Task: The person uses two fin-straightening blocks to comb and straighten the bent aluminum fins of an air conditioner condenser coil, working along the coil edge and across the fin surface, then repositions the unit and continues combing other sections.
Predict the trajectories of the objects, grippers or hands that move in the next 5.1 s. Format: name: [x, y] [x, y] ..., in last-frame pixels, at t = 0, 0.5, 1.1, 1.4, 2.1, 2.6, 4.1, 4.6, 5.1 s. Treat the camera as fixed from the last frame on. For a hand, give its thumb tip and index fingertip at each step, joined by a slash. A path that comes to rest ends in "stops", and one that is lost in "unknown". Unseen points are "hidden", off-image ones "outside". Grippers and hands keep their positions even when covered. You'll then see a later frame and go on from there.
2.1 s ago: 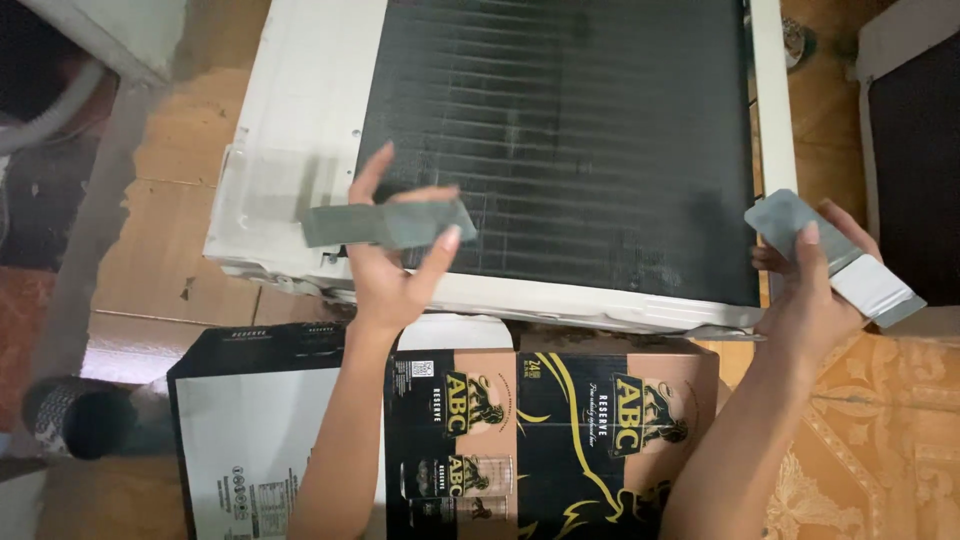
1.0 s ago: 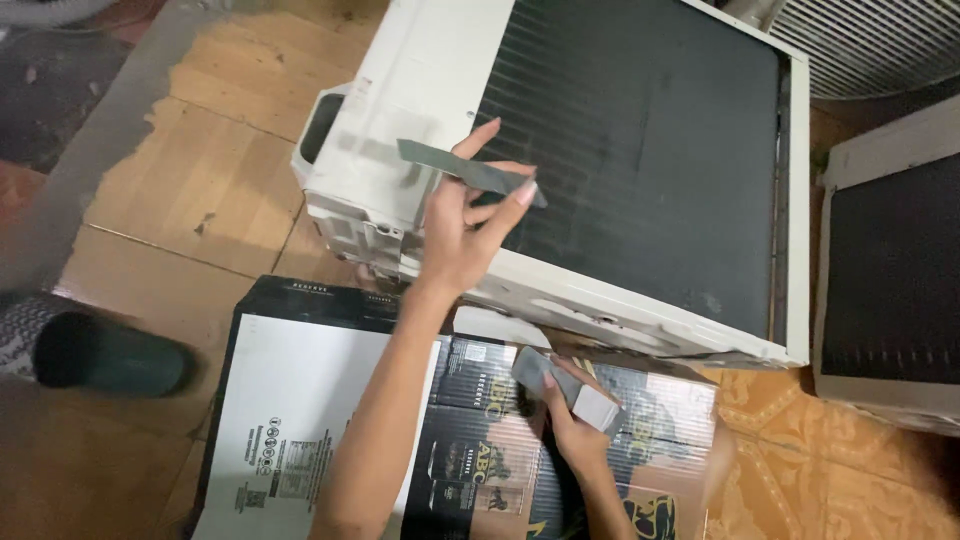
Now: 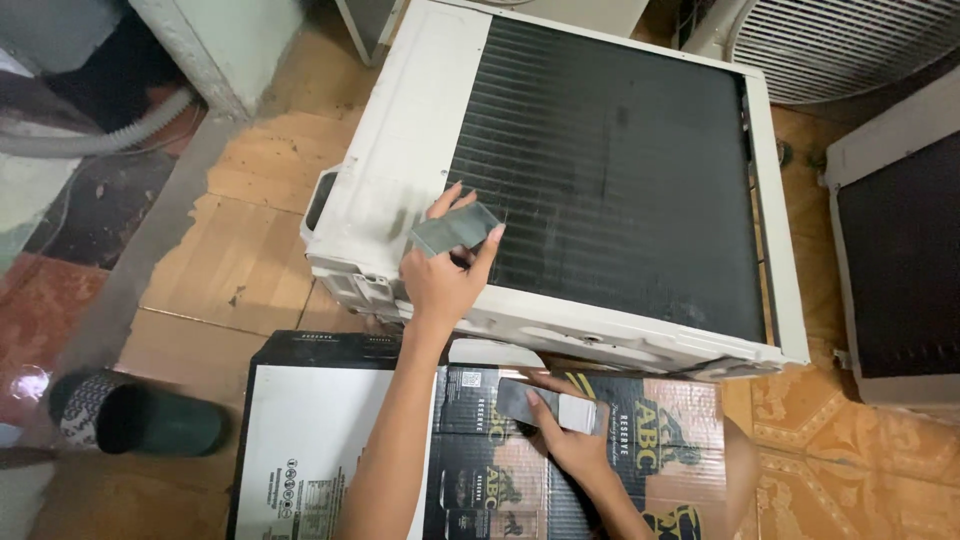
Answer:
plain gray metal fin-straightening blade: [456, 229] [457, 226] [465, 232] [453, 232] [453, 235] [466, 237] [620, 186] [616, 172] [595, 145]
gray metal fin-straightening blade with white label: [550, 408] [553, 411] [550, 409] [548, 410] [550, 413] [554, 424] [693, 209] [712, 197] [720, 206]
left hand: [498, 229]/[458, 187] [506, 239]/[492, 211] [502, 240]/[490, 217] [499, 237]/[467, 200] [482, 233]/[471, 199] [497, 242]/[502, 209] [660, 196]/[621, 206] [654, 171]/[612, 194] [614, 123]/[610, 154]
right hand: [531, 398]/[534, 379] [534, 402]/[537, 381] [528, 400]/[533, 379] [527, 402]/[530, 380] [531, 405]/[532, 382] [535, 418]/[533, 403] [686, 184]/[677, 191] [729, 175]/[689, 186] [741, 180]/[706, 192]

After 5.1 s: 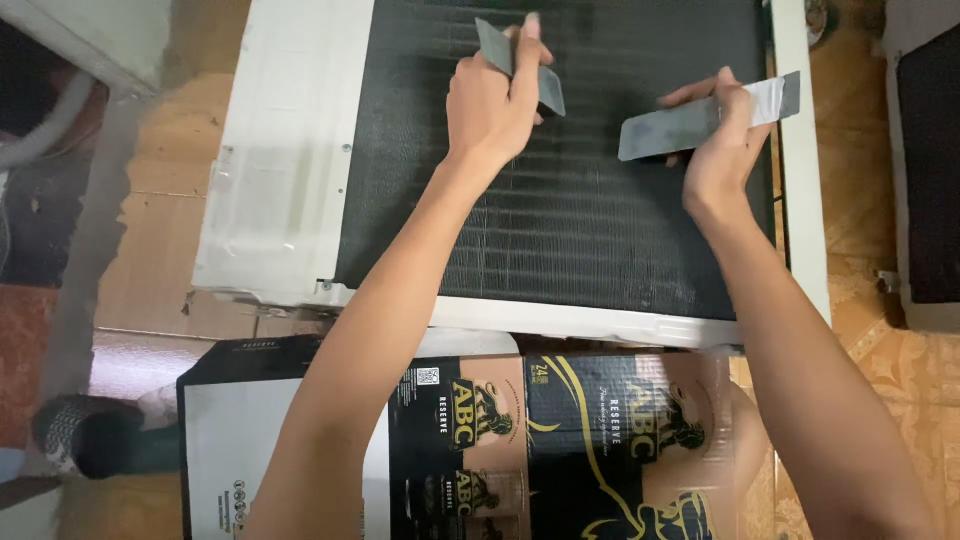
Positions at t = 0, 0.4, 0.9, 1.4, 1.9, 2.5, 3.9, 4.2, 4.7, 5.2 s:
plain gray metal fin-straightening blade: [521, 67] [529, 83] [551, 108] [575, 128] stops
gray metal fin-straightening blade with white label: [710, 117] [700, 123] [692, 138] [683, 142] [680, 147] [676, 146] stops
left hand: [535, 32]/[548, 73] [534, 64]/[548, 101] [562, 93]/[575, 126] [596, 111]/[593, 144] [597, 106]/[591, 139] [597, 109]/[594, 140] [585, 114]/[573, 151] [587, 113]/[575, 151] [598, 106]/[577, 150] [597, 110]/[581, 157]
right hand: [736, 78]/[692, 98] [690, 90]/[683, 91] [698, 97]/[685, 105] [670, 125]/[664, 127] [668, 133]/[658, 135] [666, 130]/[664, 126] [649, 125]/[643, 139] stops

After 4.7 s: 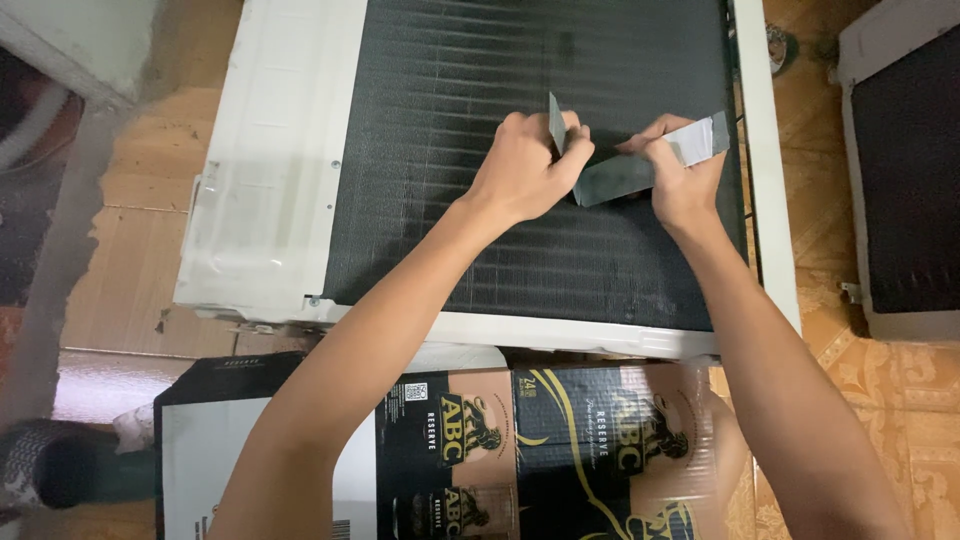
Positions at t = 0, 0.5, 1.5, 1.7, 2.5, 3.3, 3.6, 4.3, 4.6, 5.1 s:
plain gray metal fin-straightening blade: [564, 144] [566, 145] [524, 82] [513, 73] [438, 198] [449, 204] [457, 225] [453, 249] [456, 249] [451, 270]
gray metal fin-straightening blade with white label: [653, 160] [651, 159] [669, 132] [651, 135] [567, 234] [561, 216] [562, 227] [542, 263] [572, 290] [636, 316]
left hand: [582, 124]/[563, 165] [581, 127]/[566, 171] [561, 70]/[555, 67] [552, 77]/[534, 40] [442, 227]/[448, 168] [447, 228]/[450, 179] [451, 242]/[453, 195] [446, 268]/[458, 222] [454, 270]/[468, 224] [461, 269]/[466, 244]
right hand: [630, 142]/[625, 156] [630, 142]/[624, 151] [660, 123]/[672, 111] [641, 139]/[660, 111] [570, 258]/[534, 211] [554, 242]/[528, 196] [523, 258]/[522, 207] [522, 286]/[492, 251] [571, 305]/[525, 289] [634, 330]/[594, 298]

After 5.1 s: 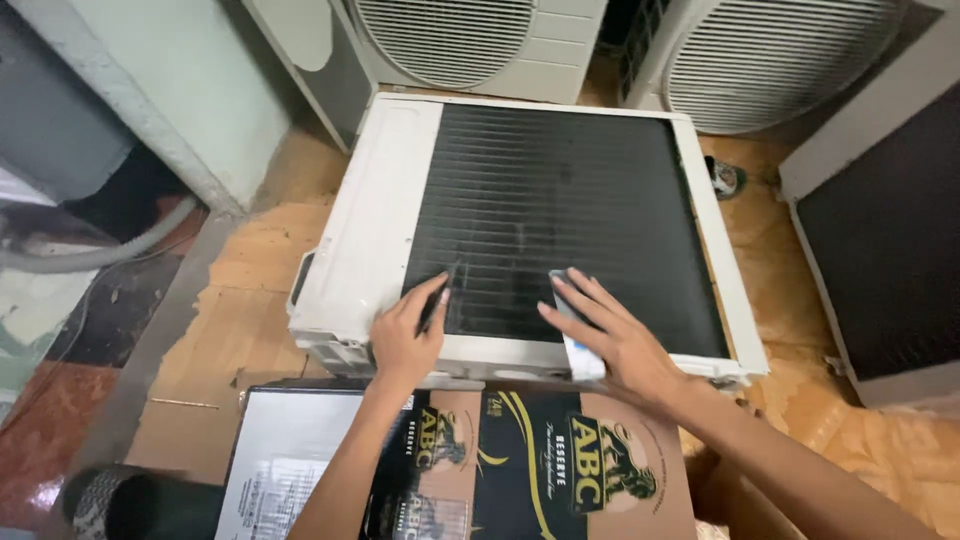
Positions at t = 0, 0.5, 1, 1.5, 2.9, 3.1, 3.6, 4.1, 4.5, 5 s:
plain gray metal fin-straightening blade: [437, 300] [450, 289] [450, 286] [384, 317] [344, 294] [351, 298] [336, 308] [198, 337] [186, 418] [138, 406]
gray metal fin-straightening blade with white label: [576, 326] [641, 368] [605, 333] [722, 337] [737, 337] [740, 341] [735, 346] [669, 420] [630, 466] [714, 404]
flattened ABC beer cardboard box: [442, 483] [442, 483] [442, 483] [442, 483] [442, 483] [442, 483] [442, 483] [442, 483] [416, 483] [430, 455]
left hand: [444, 300]/[449, 281] [458, 287]/[460, 268] [472, 279]/[474, 256] [400, 317]/[400, 288] [349, 290]/[356, 281] [353, 292]/[363, 291] [344, 302]/[350, 303] [193, 339]/[209, 352] [170, 415]/[183, 427] unknown
right hand: [575, 337]/[541, 312] [648, 388]/[621, 336] [606, 365]/[574, 330] [712, 347]/[714, 300] [744, 330]/[722, 334] [745, 329]/[722, 319] [737, 341]/[715, 333] [679, 413]/[687, 385] [635, 458]/[630, 457] [724, 408]/[712, 403]

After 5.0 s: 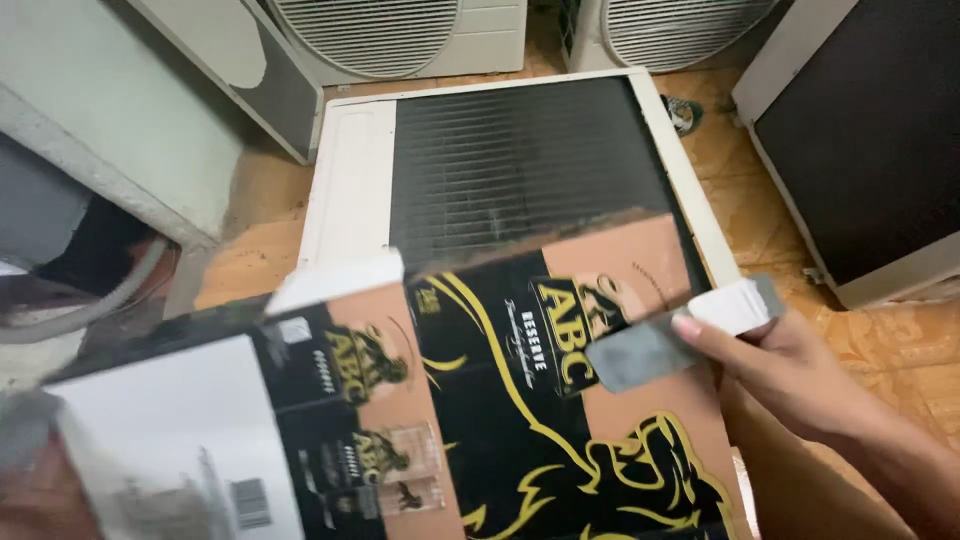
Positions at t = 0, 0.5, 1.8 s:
plain gray metal fin-straightening blade: [126, 486] [52, 485] [272, 380]
gray metal fin-straightening blade with white label: [684, 333] [787, 350] [656, 398]
flattened ABC beer cardboard box: [433, 460] [438, 421] [487, 456]
right hand: [693, 334]/[683, 333] [789, 335]/[776, 318] [641, 398]/[620, 366]

